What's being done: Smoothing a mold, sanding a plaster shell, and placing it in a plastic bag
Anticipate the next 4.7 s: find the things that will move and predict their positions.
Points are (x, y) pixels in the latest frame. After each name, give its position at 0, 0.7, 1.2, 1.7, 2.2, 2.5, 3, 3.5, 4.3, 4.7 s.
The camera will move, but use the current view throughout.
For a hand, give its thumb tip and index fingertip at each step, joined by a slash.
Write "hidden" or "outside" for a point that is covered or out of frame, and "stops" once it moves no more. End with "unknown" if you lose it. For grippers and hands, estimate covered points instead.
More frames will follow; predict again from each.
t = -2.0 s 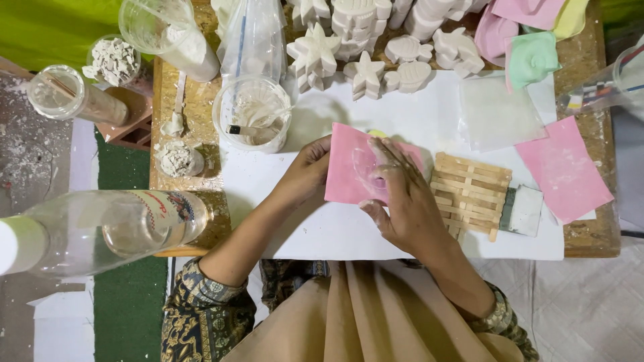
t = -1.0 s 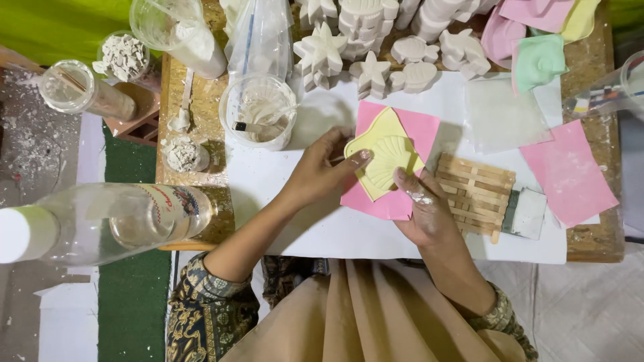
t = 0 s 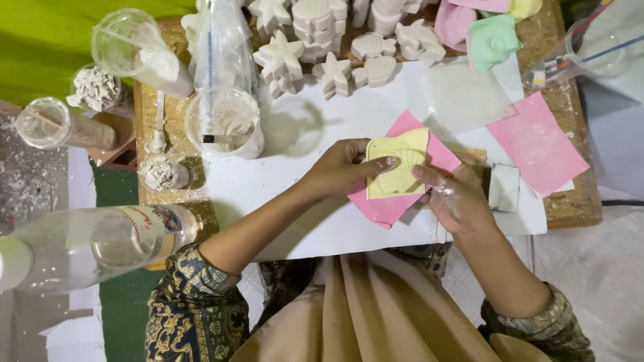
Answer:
pink plastic sheet: (404, 169) (519, 163) (547, 143) (537, 142) stops
yellow shell mold: (396, 165) (526, 158) (553, 135) (541, 133) stops
woven wooden stick fan: (469, 163) (469, 163) (469, 163) (469, 163) (469, 163) (469, 163) (469, 163) (438, 181) (472, 182) (471, 176)
folded dusty sandpaper: (502, 188) (502, 188) (502, 188) (502, 188) (502, 188) (502, 188) (518, 192) stops
left hand: (401, 164)/(401, 161) (539, 158)/(537, 143) (555, 134)/(532, 118) (538, 134)/(524, 120) (458, 96)/(446, 61) (449, 137)/(470, 82) (425, 120)/(450, 85) (361, 175)/(364, 157) (268, 206)/(251, 183) (267, 156)/(204, 129)
right hand: (414, 169)/(416, 156) (564, 173)/(580, 146) (593, 142)/(609, 127) (584, 136)/(609, 122) (529, 179)/(542, 188) (503, 197)/(538, 190) (532, 202)/(559, 192) (424, 217)/(440, 175) (457, 222)/(469, 171) (346, 181)/(351, 126)

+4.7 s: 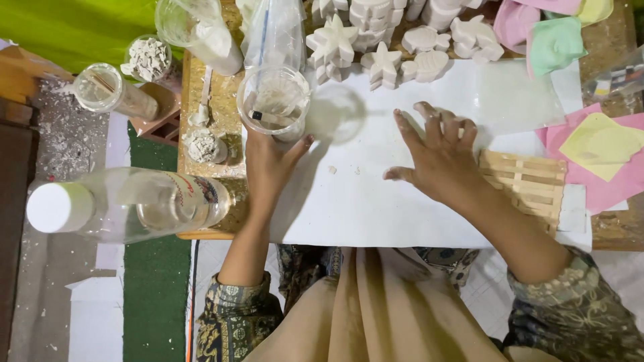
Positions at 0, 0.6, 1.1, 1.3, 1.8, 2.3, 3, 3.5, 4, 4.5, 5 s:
clear plastic mixing cup with stirrer: (274, 103) (243, 100) (228, 96) stops
left hand: (311, 137)/(254, 103) (272, 128)/(217, 122) (259, 135)/(212, 125) (250, 146)/(201, 126) (233, 224)/(230, 208) (243, 229)/(239, 215) (241, 227)/(227, 198) (233, 239)/(213, 209) (233, 243)/(219, 214) (235, 246)/(215, 217) (234, 260)/(231, 235)
right hand: (387, 172)/(399, 117) (334, 193)/(333, 136) (304, 170)/(309, 121) (279, 206)/(277, 162) (275, 199)/(269, 150) (265, 205)/(256, 159) (292, 231)/(294, 172) (335, 235)/(358, 170) (386, 237)/(418, 186) (282, 238)/(307, 168) (264, 245)/(275, 177)

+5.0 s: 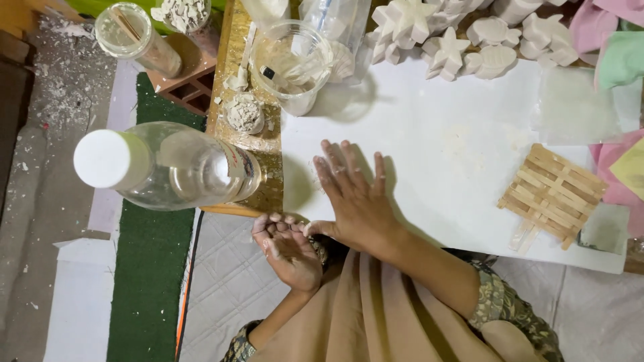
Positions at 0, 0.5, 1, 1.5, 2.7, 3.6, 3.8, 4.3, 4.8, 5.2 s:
left hand: (266, 242)/(264, 216) (275, 230)/(272, 218) (256, 210)/(235, 218) (238, 209)/(202, 222) (257, 188)/(224, 174) (255, 187)/(225, 176) (261, 187)/(225, 174) (257, 188)/(232, 178) (257, 189)/(235, 181) (254, 183)/(237, 180)
right hand: (302, 231)/(319, 160) (311, 215)/(305, 154) (340, 218)/(315, 140) (285, 173)/(280, 136) (302, 204)/(279, 161) (316, 186)/(292, 140) (306, 188)/(302, 127) (278, 189)/(291, 136) (292, 164)/(317, 122) (283, 174)/(304, 138)

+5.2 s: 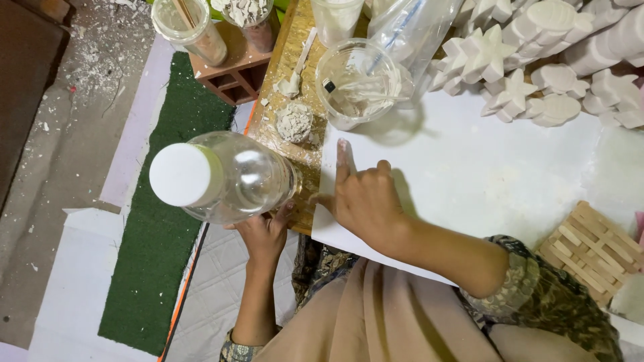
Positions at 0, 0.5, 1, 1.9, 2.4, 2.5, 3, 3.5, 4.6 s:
woven wooden stick fan: (592, 250) (592, 250) (592, 250) (592, 250) (592, 250) (592, 250) (592, 250) (601, 265) (633, 266)
folded dusty sandpaper: (630, 297) (630, 297) (630, 297) (630, 297) (630, 297) (630, 297) (630, 297) outside (603, 232)
left hand: (289, 194)/(271, 187) (287, 198)/(274, 196) (290, 195)/(271, 185) (390, 283)/(375, 274) (567, 272)/(520, 251) (582, 265)/(541, 248) (582, 278)/(604, 274) (582, 274)/(588, 278) (608, 237)/(591, 233)
right hand: (324, 193)/(349, 158) (303, 210)/(334, 153) (319, 194)/(335, 164) (385, 242)/(357, 187) outside outside (637, 306)/outside outside outside/(642, 218)

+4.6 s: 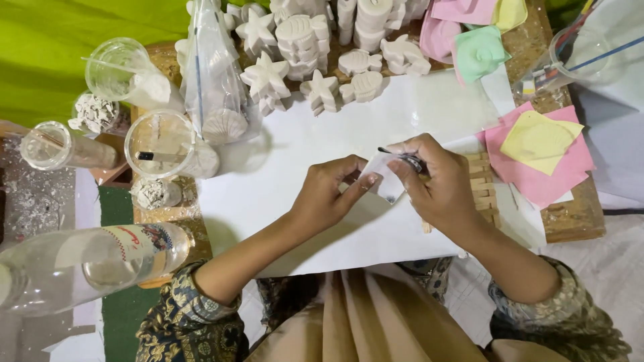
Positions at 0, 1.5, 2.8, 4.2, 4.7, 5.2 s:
folded dusty sandpaper: (388, 174) (314, 129) (291, 95) (364, 98) (367, 113) (334, 144)
white plaster scallop shell: hidden outside (314, 118) (305, 145) (297, 123) (303, 124)
left hand: (377, 179)/(373, 180) (295, 132)/(305, 131) (289, 158)/(290, 114) (306, 174)/(305, 117) (276, 127)/(292, 108) (284, 132)/(297, 112)
right hand: (392, 160)/(395, 153) outside (316, 140)/(351, 94) (383, 91)/(375, 98) (362, 112)/(370, 103) (331, 149)/(344, 140)

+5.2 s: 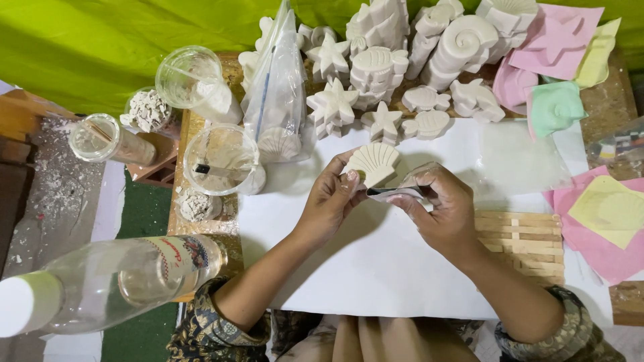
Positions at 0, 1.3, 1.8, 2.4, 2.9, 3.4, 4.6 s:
folded dusty sandpaper: (401, 189) (425, 183) (402, 200) (400, 194) (420, 187) (417, 180) (445, 178)
white plaster scallop shell: (371, 164) (373, 167) (375, 168) (377, 172) (370, 170) (365, 167) (371, 179)
right hand: (397, 195)/(414, 187) (417, 181)/(432, 178) (395, 195)/(410, 191) (399, 190)/(414, 185) (413, 185)/(434, 186) (417, 172)/(429, 178) (441, 176)/(445, 176)

